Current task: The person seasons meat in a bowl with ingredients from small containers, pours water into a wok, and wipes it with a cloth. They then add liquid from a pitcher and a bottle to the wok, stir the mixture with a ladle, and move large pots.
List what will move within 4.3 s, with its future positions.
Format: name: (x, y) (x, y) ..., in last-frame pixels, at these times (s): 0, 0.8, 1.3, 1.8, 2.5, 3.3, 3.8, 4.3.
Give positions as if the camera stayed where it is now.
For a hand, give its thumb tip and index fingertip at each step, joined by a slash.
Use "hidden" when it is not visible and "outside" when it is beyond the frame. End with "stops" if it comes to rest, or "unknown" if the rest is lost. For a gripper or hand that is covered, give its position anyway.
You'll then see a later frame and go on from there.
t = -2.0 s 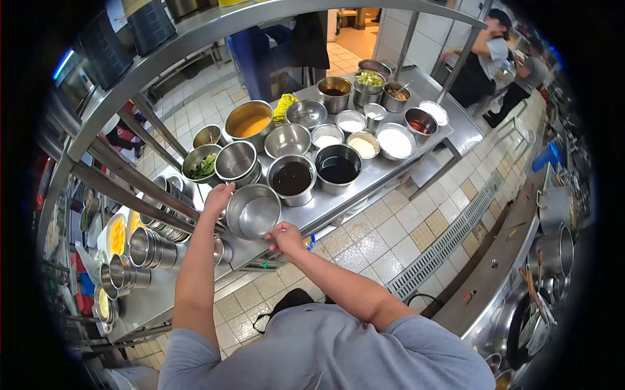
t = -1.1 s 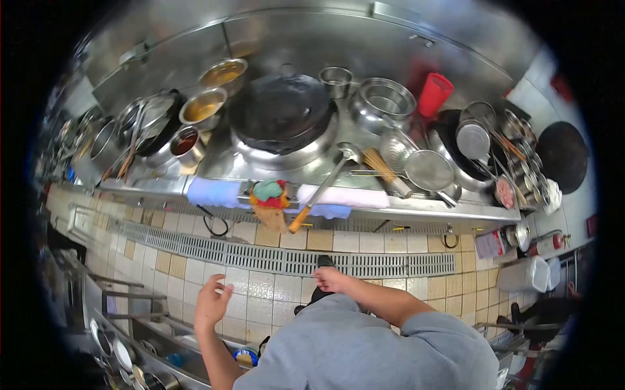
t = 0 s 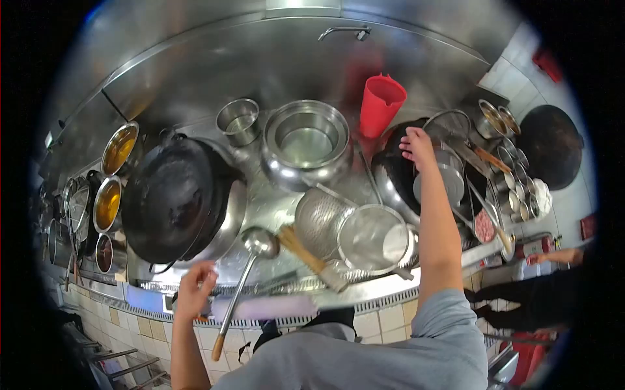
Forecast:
red plastic pitcher: (381, 105) (370, 99) (373, 96) (373, 98) (378, 99) (382, 99) (389, 101) (388, 103)
left hand: (213, 274)/(213, 266) (315, 218)/(312, 212) (304, 236)/(299, 229) (271, 244)/(269, 236) (274, 235)/(269, 223) (368, 92)/(367, 89) (379, 89)/(378, 85) (379, 93)/(377, 88)
right hand: (406, 126)/(404, 130) (390, 91)/(385, 92) (391, 81)/(393, 89) (391, 86)/(389, 88) (410, 66)/(405, 72) (399, 87)/(400, 93) (411, 86)/(410, 88) (410, 85)/(409, 89)

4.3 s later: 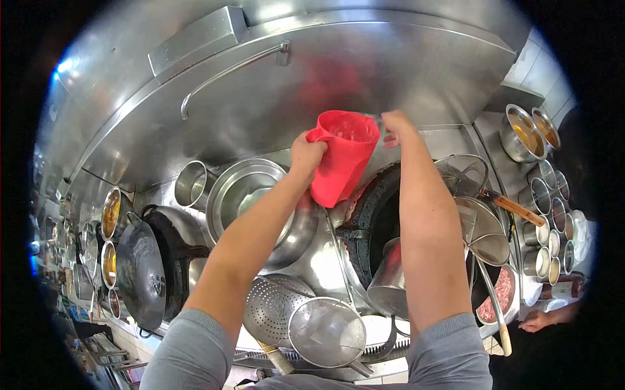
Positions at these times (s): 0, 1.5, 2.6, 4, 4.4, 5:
red plastic pitcher: (342, 156) (122, 373) (136, 363) (137, 356) (136, 351) (132, 340)
left hand: (323, 144)/(323, 134) outside/(104, 382) (119, 371)/(113, 364) (109, 346)/(109, 344) (109, 337)/(108, 337) (107, 317)/(107, 326)
right hand: (383, 114)/(384, 119) (155, 381)/(146, 350) (212, 373)/(209, 359) (249, 369)/(245, 353) (253, 368)/(249, 352) (264, 363)/(261, 347)

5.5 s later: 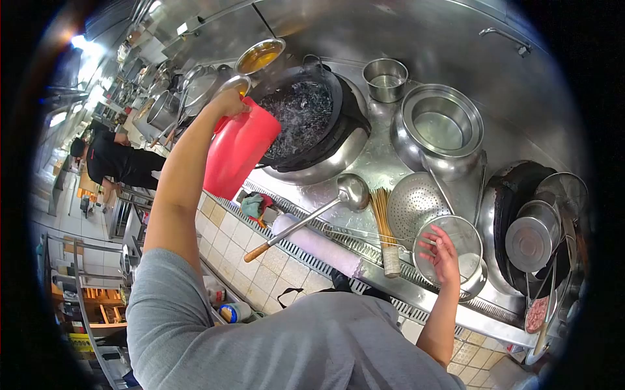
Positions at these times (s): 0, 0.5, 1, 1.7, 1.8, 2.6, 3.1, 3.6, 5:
red plastic pitcher: (239, 146) (224, 119) (318, 79) (384, 142) (379, 147) stops
left hand: (248, 107)/(238, 107) (269, 101)/(267, 96) (304, 30)/(291, 31) (365, 188)/(355, 163) (330, 184)/(326, 167) (249, 169)/(246, 170) (250, 168)/(247, 164) (413, 322)/(423, 314) (230, 339)/(232, 338)
right hand: (439, 237)/(434, 225) (441, 246)/(435, 235) (458, 251)/(451, 238) (404, 242)/(404, 223) (378, 246)/(382, 227) (291, 293)/(302, 277) (351, 339)/(352, 341) outside (300, 325)/(303, 324)

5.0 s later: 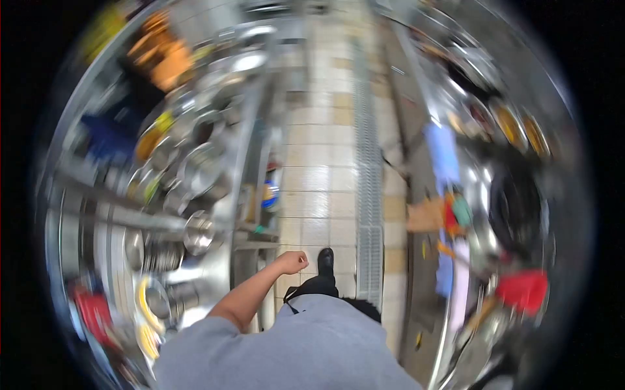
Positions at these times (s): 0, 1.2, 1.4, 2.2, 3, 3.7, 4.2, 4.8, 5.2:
left hand: (305, 260)/(303, 258) outside outside outside outside outside outside stops
right hand: (398, 325)/(396, 324) outside outside outside outside outside outside outside outside

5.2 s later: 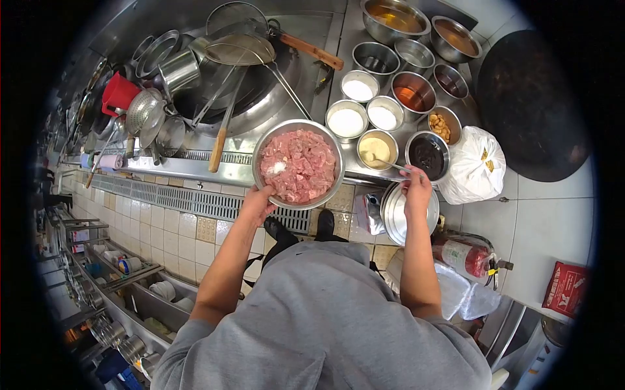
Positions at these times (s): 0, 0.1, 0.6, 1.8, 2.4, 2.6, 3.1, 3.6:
steel bowl of raw meat: (298, 164) (295, 164) (283, 159) (270, 175) (276, 183) (276, 179) (282, 166) (284, 152)
small metal spoon: (388, 163) (397, 159) (394, 156) (421, 105) (378, 85) (374, 86) (389, 92) (389, 99)
left hand: (274, 188)/(272, 180) (272, 187)/(270, 179) (262, 180)/(263, 175) (249, 199)/(252, 194) (259, 220)/(256, 213) (259, 216)/(257, 211) (264, 201)/(261, 193) (269, 183)/(268, 178)
right hand: (413, 166)/(407, 164) (424, 164)/(417, 162) (404, 154)/(397, 148) (454, 124)/(448, 118) (399, 78)/(395, 80) (397, 79)/(392, 81) (418, 92)/(412, 90) (416, 98)/(408, 96)

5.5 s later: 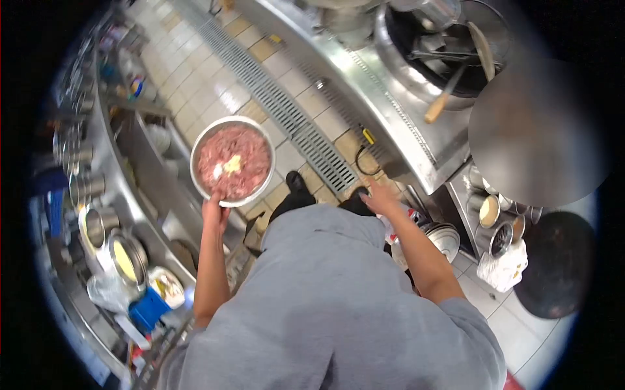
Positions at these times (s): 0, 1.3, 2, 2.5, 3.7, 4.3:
steel bowl of raw meat: (232, 161) (445, 124) (419, 88) hidden hidden hidden
left hand: (219, 189)/(221, 189) (427, 116)/(423, 118) (140, 89)/(144, 88) (123, 114)/(125, 118) (110, 56)/(112, 61) (70, 61)/(71, 63)
right hand: (360, 190)/(365, 175) (375, 257)/(374, 254) (265, 70)/(269, 76) (213, 10)/(216, 13) (183, 5)/(192, 0) (147, 0)/(151, 2)

